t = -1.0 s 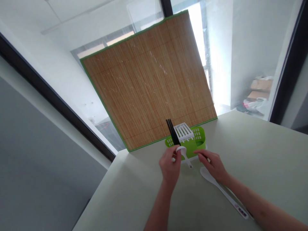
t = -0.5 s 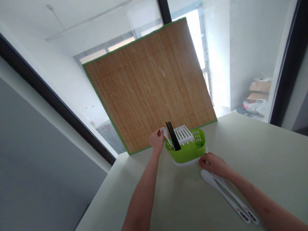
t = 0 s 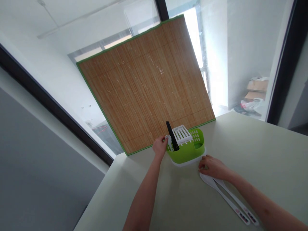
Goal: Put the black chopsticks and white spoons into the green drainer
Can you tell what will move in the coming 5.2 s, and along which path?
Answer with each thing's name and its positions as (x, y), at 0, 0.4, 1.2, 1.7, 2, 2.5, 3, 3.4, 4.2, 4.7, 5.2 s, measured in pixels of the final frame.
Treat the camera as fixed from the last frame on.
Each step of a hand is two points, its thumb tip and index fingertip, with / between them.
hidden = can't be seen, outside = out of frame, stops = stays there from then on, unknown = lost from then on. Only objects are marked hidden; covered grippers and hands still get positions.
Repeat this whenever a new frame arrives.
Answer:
white plastic spoon: (222, 194) (220, 197) (195, 185) (191, 173) (180, 171) (162, 143) (169, 142) stops
white plastic spoon: (233, 196) (233, 196) (233, 196) (233, 196) (233, 196) (233, 196) (233, 196) (233, 196) (230, 192) (200, 174) (195, 174)
left hand: (167, 138)/(166, 138) (161, 139)/(159, 135) (191, 174)/(193, 174) (189, 174)/(191, 172) (178, 168)/(180, 169) (156, 142)/(155, 140) (167, 139)/(167, 143) (168, 141)/(166, 144) (180, 167)/(181, 165) (188, 173)/(190, 171) (187, 174)/(187, 170)
right hand: (201, 170)/(201, 171) (204, 173)/(203, 175) (196, 171)/(190, 166) (194, 173)/(188, 166) (195, 172)/(189, 165) (194, 172)/(189, 167) (194, 168)/(190, 166) (197, 162)/(194, 161) (214, 175)/(212, 175) (196, 160)/(192, 159) (195, 167)/(189, 162)

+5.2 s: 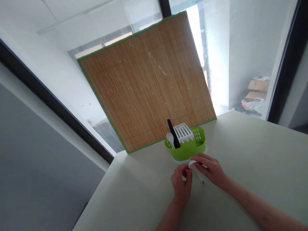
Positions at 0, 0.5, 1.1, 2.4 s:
white plastic spoon: (196, 171) (196, 170) (168, 135) (170, 140)
left hand: (188, 171)/(189, 167) (190, 166)/(190, 167) (161, 131)/(160, 132) (165, 154)/(165, 155)
right hand: (196, 164)/(190, 160) (196, 164)/(190, 159) (190, 174)/(187, 169) (193, 177)/(190, 178)

